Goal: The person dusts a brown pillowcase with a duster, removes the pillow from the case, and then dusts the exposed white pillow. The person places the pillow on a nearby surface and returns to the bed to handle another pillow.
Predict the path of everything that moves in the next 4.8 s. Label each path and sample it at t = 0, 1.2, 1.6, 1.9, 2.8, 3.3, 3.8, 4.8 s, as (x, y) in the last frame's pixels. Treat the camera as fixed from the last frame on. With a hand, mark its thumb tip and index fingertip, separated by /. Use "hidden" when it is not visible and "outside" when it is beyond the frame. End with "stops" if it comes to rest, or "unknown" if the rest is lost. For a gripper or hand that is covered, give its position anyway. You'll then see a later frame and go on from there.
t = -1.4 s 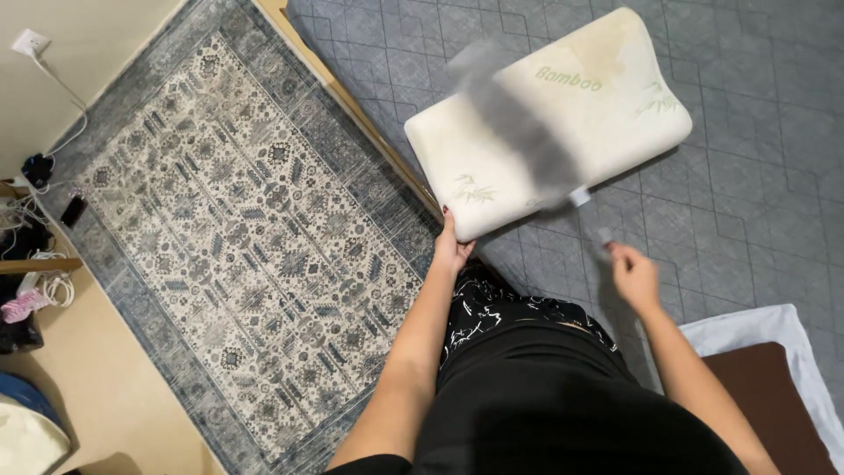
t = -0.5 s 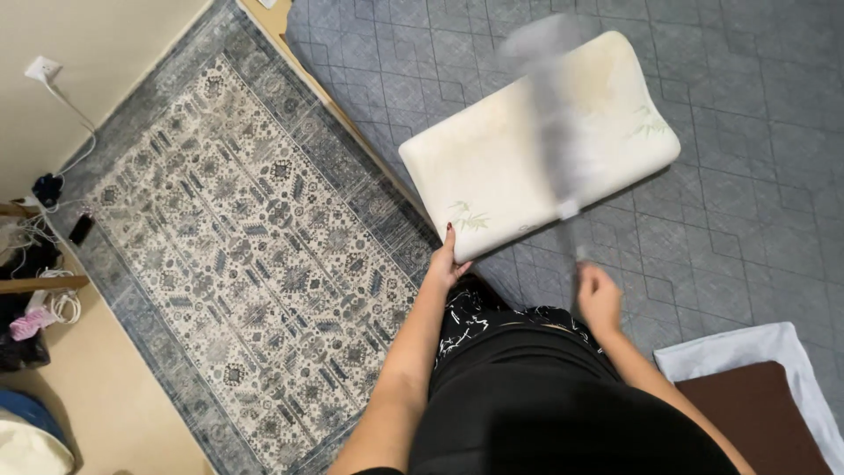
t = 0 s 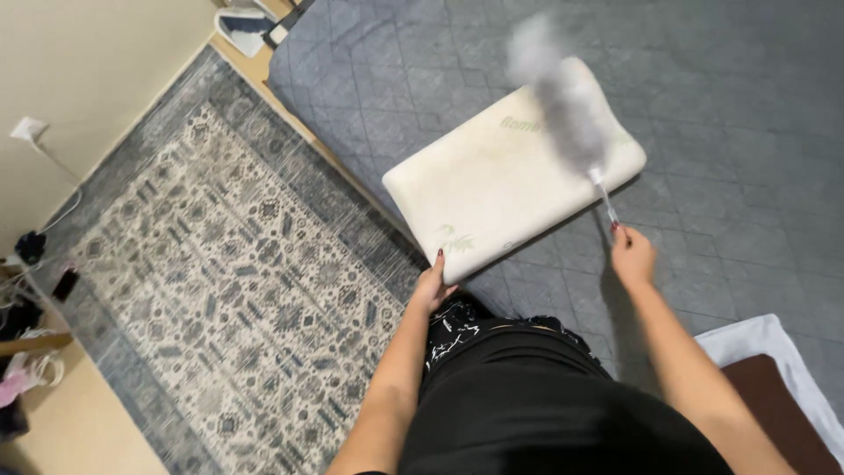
cream Bamboo memory foam pillow: (514, 169) (521, 161) (517, 157) (515, 152) (512, 237) (478, 281) (389, 245) (289, 176)
fluffy grey-white duster: (567, 112) (449, 251) (704, 204) (659, 181) (675, 204) (675, 204) (675, 204) hidden
left hand: (440, 252)/(452, 262) (438, 248)/(455, 244) (423, 223)/(451, 226) (453, 227)/(448, 232) (473, 313)/(460, 296) (372, 373)/(397, 362) (297, 386)/(318, 360) (178, 276)/(210, 270)
right hand: (610, 229)/(608, 230) (569, 322)/(568, 319) (629, 305)/(628, 305) (583, 305)/(599, 303) (602, 237)/(579, 231) (543, 296)/(535, 283) (459, 288)/(450, 270) (381, 135)/(384, 135)

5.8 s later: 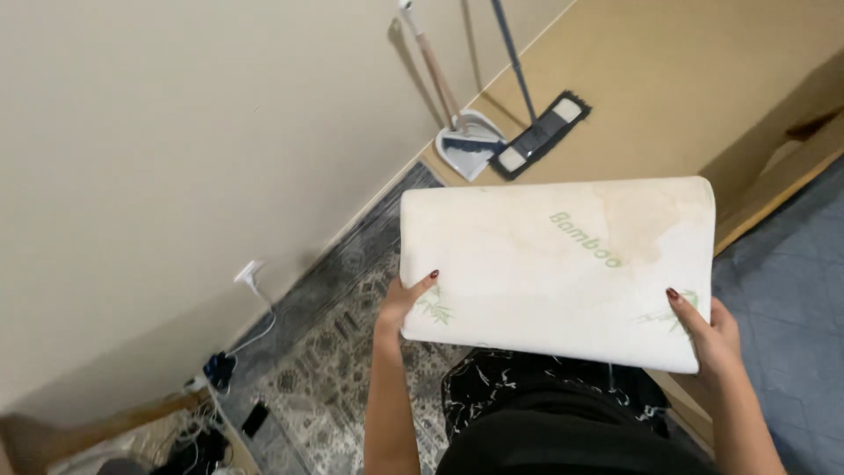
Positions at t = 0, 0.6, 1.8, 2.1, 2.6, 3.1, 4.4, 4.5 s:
cream Bamboo memory foam pillow: (559, 270) (645, 152) (729, 204) (768, 249) outside outside outside (843, 366)
left hand: (434, 275)/(420, 270) (552, 138)/(526, 126) (723, 101)/(712, 96) (755, 154)/(745, 146) (843, 196)/(828, 187) (839, 237)/(842, 191) (810, 317)/(840, 264) (813, 318)/(838, 266)
right hand: (671, 296)/(676, 291) (751, 178)/(772, 184) (737, 270)/(722, 288) (774, 326)/(754, 339) outside outside (824, 335)/outside (827, 335)/outside

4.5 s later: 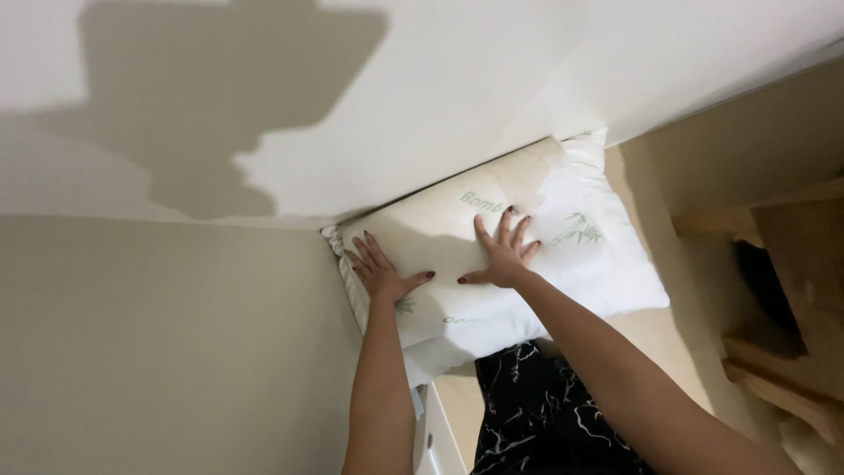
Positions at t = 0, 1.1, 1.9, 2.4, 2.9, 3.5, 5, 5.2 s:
cream Bamboo memory foam pillow: (475, 241) (399, 281) (399, 281) (399, 281) hidden hidden hidden hidden
left hand: (432, 273)/(362, 234) (384, 309)/(335, 276) outside outside outside outside outside outside
right hand: (459, 284)/(477, 216) (506, 353)/(520, 324) outside outside outside outside outside outside

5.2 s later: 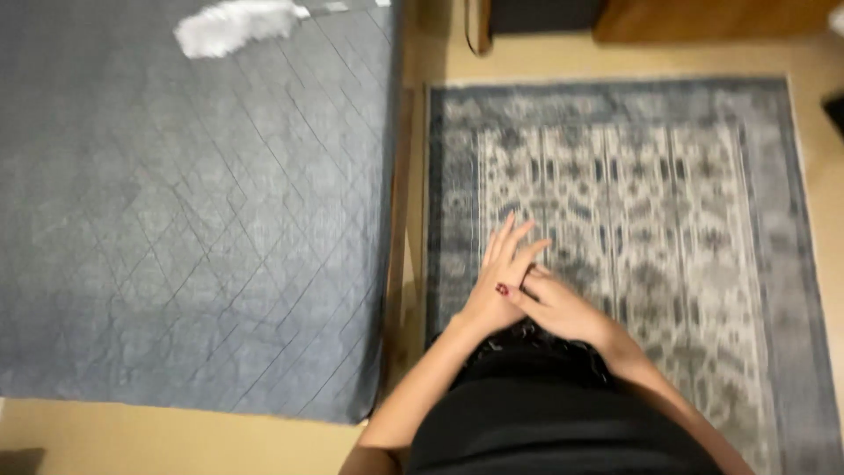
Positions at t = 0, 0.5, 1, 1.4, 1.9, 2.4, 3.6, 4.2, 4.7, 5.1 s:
left hand: (541, 283)/(548, 241) (563, 181)/(551, 132) (472, 70)/(444, 34) outside outside outside outside outside outside outside
right hand: (510, 292)/(500, 278) (526, 204)/(517, 191) (443, 83)/(440, 72) (421, 15)/(422, 17) outside outside outside outside outside outside

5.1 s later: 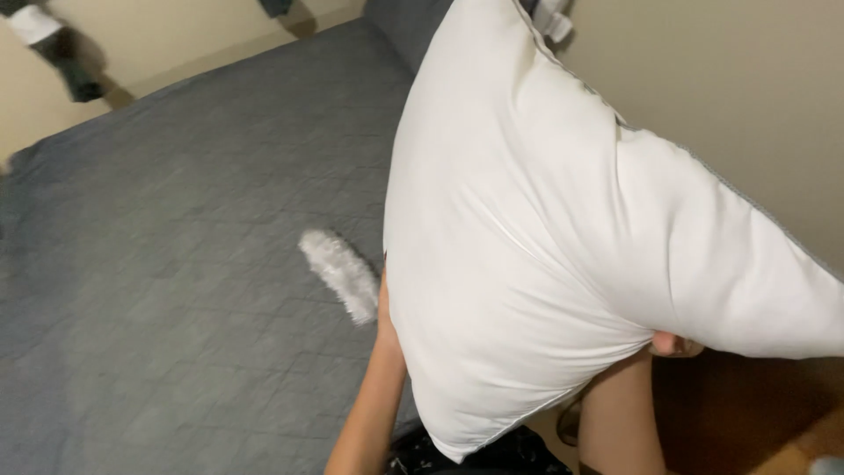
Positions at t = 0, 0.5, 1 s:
white pillow with grey piping: (541, 244) (374, 289) (381, 318)
left hand: (395, 265)/(422, 251) (265, 382)/(273, 378) (314, 392)/(342, 389)
right hand: (572, 288)/(593, 240) (458, 287)/(456, 239) (512, 318)/(501, 317)

